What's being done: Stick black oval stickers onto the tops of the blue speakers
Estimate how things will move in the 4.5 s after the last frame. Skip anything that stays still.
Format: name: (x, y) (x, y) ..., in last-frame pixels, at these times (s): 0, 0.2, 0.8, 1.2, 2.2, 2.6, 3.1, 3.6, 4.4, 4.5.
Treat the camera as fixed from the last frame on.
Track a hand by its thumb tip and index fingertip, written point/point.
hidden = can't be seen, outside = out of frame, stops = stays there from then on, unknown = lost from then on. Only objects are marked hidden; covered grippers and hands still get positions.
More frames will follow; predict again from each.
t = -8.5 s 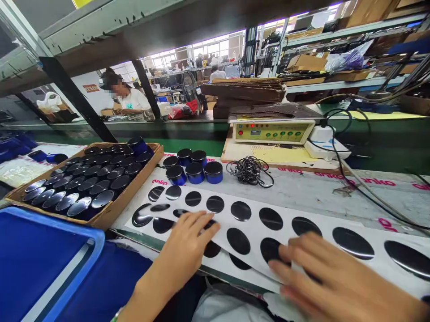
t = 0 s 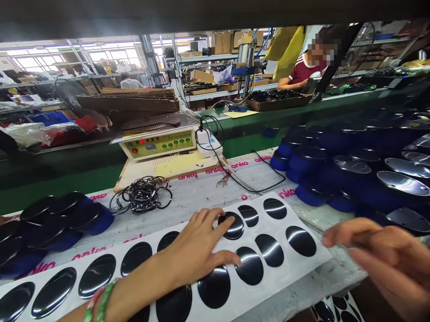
white sheet of black oval stickers: (128, 291) (128, 291) (128, 291) (128, 291) (128, 291) (128, 291) (128, 291) (128, 291) (106, 299) (106, 299)
bunch of black sticker trim rings: hidden (265, 265) (256, 262) (259, 261) (256, 268) (245, 250) (243, 245) (239, 251) (239, 255) (239, 255)
left hand: (241, 271)/(235, 221) (243, 247)/(242, 226) (230, 226)/(226, 230) (236, 234)/(232, 238) (220, 272)/(224, 252) (221, 274)/(220, 258) (220, 278)/(220, 256) (191, 276)/(170, 283) (223, 230)/(221, 229) (223, 230)/(225, 222)

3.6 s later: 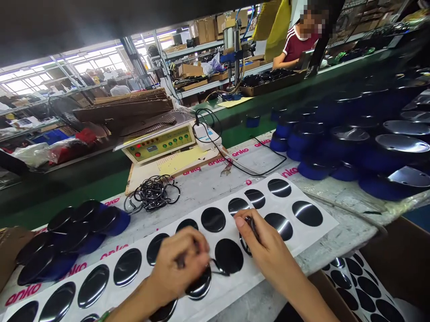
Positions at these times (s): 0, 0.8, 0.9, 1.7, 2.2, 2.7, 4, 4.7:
white sheet of black oval stickers: (144, 280) (138, 284) (139, 285) (139, 291) (142, 292) (161, 283) (163, 282) (168, 277)
bunch of black sticker trim rings: (250, 229) (250, 233) (250, 233) (252, 231) (253, 231) (280, 234) (244, 238) (240, 246)
left hand: (208, 254)/(191, 263) (232, 214)/(231, 213) (232, 214)/(234, 207) (234, 218)/(234, 215) (201, 211)/(187, 225) (230, 265)/(229, 251) (224, 278)/(218, 278) (208, 223)/(221, 212)
right hand: (240, 218)/(238, 226) (241, 227)/(241, 228) (240, 227)/(241, 227) (243, 225)/(240, 206) (244, 226)/(240, 208) (256, 228)/(262, 233) (239, 236)/(236, 236) (235, 239)/(225, 224)

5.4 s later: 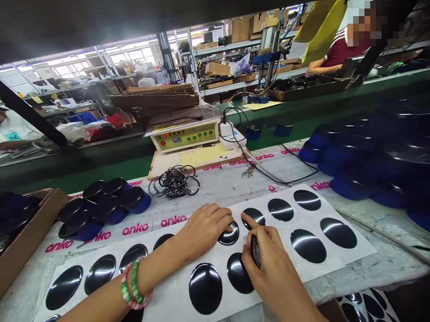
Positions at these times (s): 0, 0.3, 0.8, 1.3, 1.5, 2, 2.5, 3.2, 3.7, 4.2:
white sheet of black oval stickers: (183, 268) (185, 268) (181, 259) (181, 260) (182, 259) (191, 259) (195, 258) (223, 249) (221, 249) (225, 245)
bunch of black sticker trim rings: (255, 250) (254, 251) (263, 252) (257, 257) (240, 244) (240, 250) (242, 244) (235, 241) (227, 243) (255, 231)
bunch of black sticker trim rings: hidden hidden hidden hidden hidden hidden (135, 254) (180, 241) (203, 235) (172, 238)
left hand: (232, 228)/(232, 223) (215, 228)/(200, 236) (198, 263)/(215, 244) (214, 271)/(211, 260) (217, 276)/(215, 259) (227, 280)/(219, 268) (159, 226)/(140, 242) (207, 232)/(218, 223) (212, 232)/(207, 230) (178, 221)/(181, 201)
right hand: (248, 245)/(244, 239) (243, 241)/(242, 233) (249, 242)/(253, 251) (250, 243)/(245, 235) (232, 242)/(222, 211) (237, 247)/(218, 228) (240, 242)/(223, 228) (230, 236)/(221, 233) (224, 238)/(214, 224) (245, 227)/(231, 212)

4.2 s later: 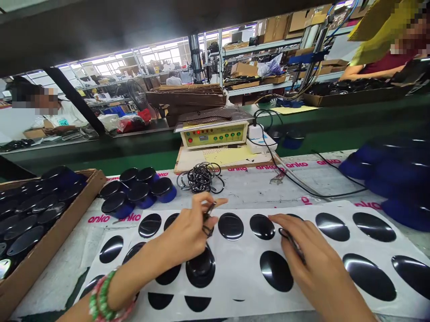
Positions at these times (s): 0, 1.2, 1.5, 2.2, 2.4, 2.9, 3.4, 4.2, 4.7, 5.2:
white sheet of black oval stickers: (254, 249) (261, 256) (265, 255) (265, 254) (265, 253) (261, 251) (262, 251) (264, 249) (259, 251) (264, 252)
bunch of black sticker trim rings: (291, 241) (266, 246) (265, 247) (239, 246) (238, 244) (253, 266) (248, 264) (249, 263) (210, 272) (222, 272)
bunch of black sticker trim rings: (205, 231) (198, 231) (195, 250) (199, 251) (192, 251) outside outside (170, 288) (166, 302) (169, 309)
left hand: (210, 216)/(217, 197) (212, 217)/(194, 223) (197, 226)/(217, 213) (205, 228)/(223, 227) (200, 233)/(200, 238) (204, 274)/(232, 248) (213, 266)/(227, 257) (178, 260)/(154, 280) (177, 261)/(189, 261) (195, 272)/(196, 273)
right hand: (278, 234)/(263, 217) (266, 244)/(251, 224) (261, 243)/(244, 220) (237, 244)/(226, 229) (236, 244)/(225, 229) (246, 257)/(231, 241) (243, 255)/(230, 241) (242, 253)/(230, 239) (213, 269)/(198, 256) (217, 269)/(207, 253)

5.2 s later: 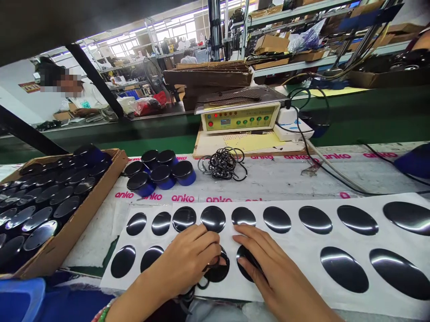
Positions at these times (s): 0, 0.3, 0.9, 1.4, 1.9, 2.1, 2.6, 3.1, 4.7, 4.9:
white sheet of black oval stickers: (299, 246) (301, 246) (292, 247) (290, 249) (289, 249) (251, 254) (253, 252) (254, 253) (247, 248) (246, 248)
bunch of black sticker trim rings: (247, 259) (247, 256) (230, 233) (229, 231) (229, 232) (219, 240) (194, 261) hidden (203, 226) (201, 225)
bunch of black sticker trim rings: (195, 284) (112, 248) (198, 231) (198, 233) (126, 263) (163, 272) (163, 278) (142, 285) hidden hidden
left hand: (220, 255)/(220, 256) (153, 225)/(134, 234) (206, 213)/(212, 215) (210, 219)/(209, 222) (134, 236)/(132, 222) (158, 257)/(180, 243) (162, 258)/(178, 249) (127, 282)/(125, 295) (178, 223)/(181, 220) (174, 221)/(179, 223)
right hand: (242, 255)/(231, 239) (244, 256)/(231, 238) (229, 232)/(220, 216) (229, 231)/(220, 215) (232, 233)/(218, 216) (212, 256)/(187, 240) (190, 262)/(181, 244) (188, 266)/(172, 255) (191, 234)/(199, 232) (189, 235)/(199, 232)

